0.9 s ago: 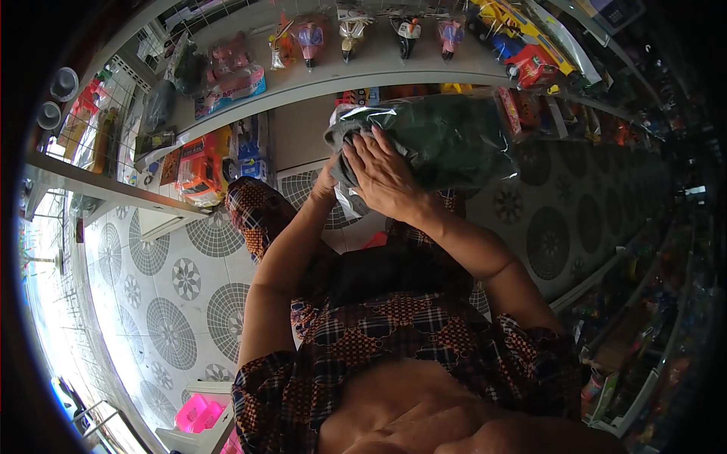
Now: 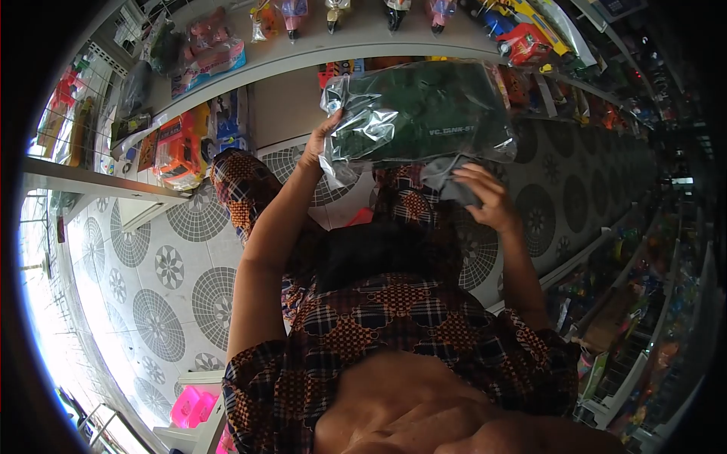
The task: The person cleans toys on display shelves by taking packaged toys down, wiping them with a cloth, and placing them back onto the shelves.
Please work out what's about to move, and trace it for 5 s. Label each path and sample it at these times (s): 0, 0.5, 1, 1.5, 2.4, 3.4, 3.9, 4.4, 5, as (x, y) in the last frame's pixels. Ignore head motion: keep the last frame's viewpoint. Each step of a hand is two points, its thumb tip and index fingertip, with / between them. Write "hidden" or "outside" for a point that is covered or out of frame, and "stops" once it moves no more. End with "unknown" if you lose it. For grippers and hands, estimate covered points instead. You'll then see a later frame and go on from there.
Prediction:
green toy tank in clear plastic bag: (418, 113) (424, 114) (420, 138) (400, 143) (423, 160) (423, 162) (350, 121) (280, 172) (286, 117)
gray wiping cloth: (451, 178) (517, 141) (502, 106) (467, 132) (455, 124) hidden hidden (391, 124) (400, 105)
left hand: (338, 113)/(353, 112) (344, 122)/(357, 116) (344, 128)/(355, 94) (346, 155)/(361, 127) (362, 172)/(390, 166) (356, 172)/(386, 160) (294, 187)/(287, 160) (257, 199)/(257, 193) (275, 124)/(276, 120)
right hand: (469, 194)/(462, 178) (528, 138)/(511, 124) (520, 115)/(504, 103) (478, 181)/(461, 134) (456, 150)/(455, 120) (508, 162)/(514, 139) (445, 109)/(437, 100) (391, 105)/(383, 98) (401, 90)/(398, 83)

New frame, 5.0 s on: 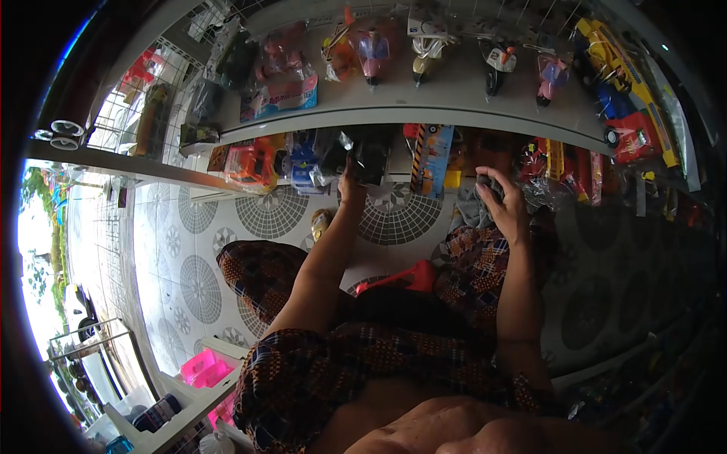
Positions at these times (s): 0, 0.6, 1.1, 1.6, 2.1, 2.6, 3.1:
green toy tank in clear plastic bag: (366, 153) (370, 146) (334, 151) stops
gray wiping cloth: (475, 202) (459, 196) (423, 197) (426, 199) (449, 205) (461, 210) (471, 213)
left hand: (351, 161)/(354, 154) (370, 179)/(362, 160) (338, 159)/(331, 156) (279, 140)/(293, 162) (322, 124)/(333, 149) (349, 127)/(360, 152) (371, 154)/(378, 184)
right hand: (480, 185)/(480, 173) (453, 184)/(454, 168) (417, 178)/(415, 163) (421, 183)/(420, 166) (447, 192)/(448, 174) (459, 199)/(461, 181) (469, 204)/(471, 186)

